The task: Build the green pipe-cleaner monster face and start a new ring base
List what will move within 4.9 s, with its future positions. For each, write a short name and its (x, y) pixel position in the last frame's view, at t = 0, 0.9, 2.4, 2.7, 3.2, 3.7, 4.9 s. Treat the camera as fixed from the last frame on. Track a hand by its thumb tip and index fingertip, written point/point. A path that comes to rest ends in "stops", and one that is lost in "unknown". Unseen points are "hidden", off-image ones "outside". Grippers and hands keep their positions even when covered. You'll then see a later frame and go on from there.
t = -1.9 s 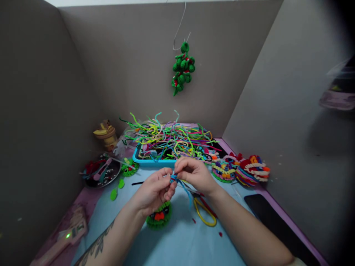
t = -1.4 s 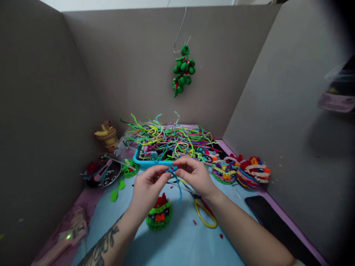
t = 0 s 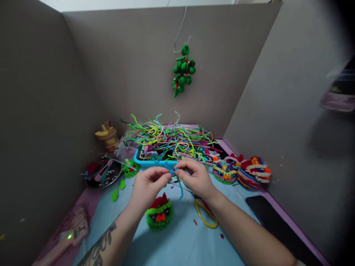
small red and blue pipe-cleaner coil: (172, 172) (164, 168) (161, 161) (164, 164) (169, 169) (170, 170) (159, 148)
scissors with red and yellow handles: (202, 206) (202, 206) (203, 207) (177, 215) (177, 200) (178, 199) (175, 163)
left hand: (172, 174)/(170, 174) (162, 167)/(160, 166) (160, 164)/(157, 161) (163, 166)/(160, 164) (168, 171)/(166, 167) (170, 172)/(167, 169) (161, 148)/(158, 146)
right hand: (175, 170)/(175, 172) (187, 159)/(183, 156) (206, 204)/(205, 213) (191, 203)/(173, 222) (185, 187)/(172, 207) (185, 184)/(173, 206) (170, 154)/(175, 170)

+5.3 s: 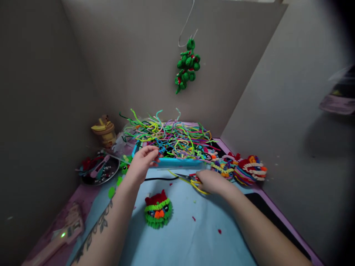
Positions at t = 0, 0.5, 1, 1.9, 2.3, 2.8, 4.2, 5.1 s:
small red and blue pipe-cleaner coil: (160, 154) (176, 164) (180, 167) (182, 170) (179, 167) (180, 167) (181, 164) (182, 162)
left hand: (160, 151)/(158, 151) (173, 165)/(174, 164) (178, 172)/(180, 166) (180, 170)/(181, 172) (177, 169)/(178, 168) (178, 168)/(179, 168) (180, 166)/(179, 172) (177, 165)/(178, 173)
right hand: (201, 185)/(200, 182) (181, 166)/(177, 163) (182, 168)/(181, 170) (188, 168)/(183, 172) (183, 167)/(182, 169) (185, 167)/(181, 170) (184, 163)/(180, 160) (186, 163)/(182, 155)

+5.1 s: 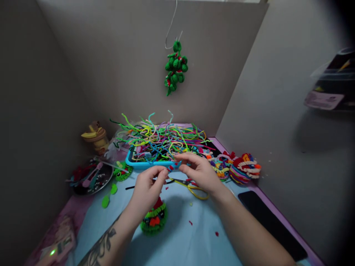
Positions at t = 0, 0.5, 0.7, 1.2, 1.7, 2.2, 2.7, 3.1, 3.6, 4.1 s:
left hand: (168, 170)/(169, 178) (171, 172)/(171, 172) (170, 173)/(169, 171) (170, 173)/(169, 170) (169, 173)/(169, 172) (171, 174)/(169, 171) (170, 173)/(169, 172) (169, 173)/(168, 172) (170, 175)/(170, 169) (170, 176)/(171, 174)
right hand: (177, 167)/(172, 159) (177, 169)/(173, 169) (176, 171)/(172, 164) (177, 169)/(174, 167) (177, 169)/(175, 170) (176, 170)/(172, 169) (175, 172)/(172, 173) (174, 172)/(171, 170) (176, 169)/(175, 170) (175, 172)/(172, 174)

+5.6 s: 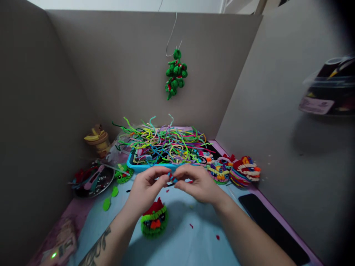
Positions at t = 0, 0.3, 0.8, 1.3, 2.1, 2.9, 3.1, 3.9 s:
right hand: (175, 184)/(174, 179) (178, 173)/(175, 171) (176, 173)/(174, 175) (177, 172)/(176, 174) (175, 175)/(175, 178) (177, 175)/(173, 175) (179, 169)/(178, 173) (176, 170)/(175, 170)

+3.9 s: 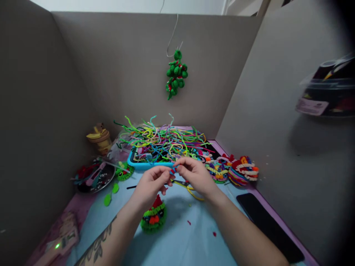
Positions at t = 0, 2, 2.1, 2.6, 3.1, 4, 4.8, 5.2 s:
small red and blue pipe-cleaner coil: (173, 171) (156, 195) (156, 197) (155, 200) (154, 200) (156, 200) (156, 199) (154, 197)
pink hot glue gun: (58, 245) (132, 252) (138, 250) (139, 243) stops
left hand: (171, 171)/(172, 174) (137, 249)/(139, 237) (139, 249)/(140, 238) (140, 244)/(139, 238) (139, 245)/(139, 237) (139, 245)/(139, 243) (142, 245)/(142, 237) (142, 244)/(142, 238)
right hand: (174, 167)/(173, 167) (157, 191)/(156, 193) (156, 192)/(156, 195) (154, 194)/(155, 198) stops

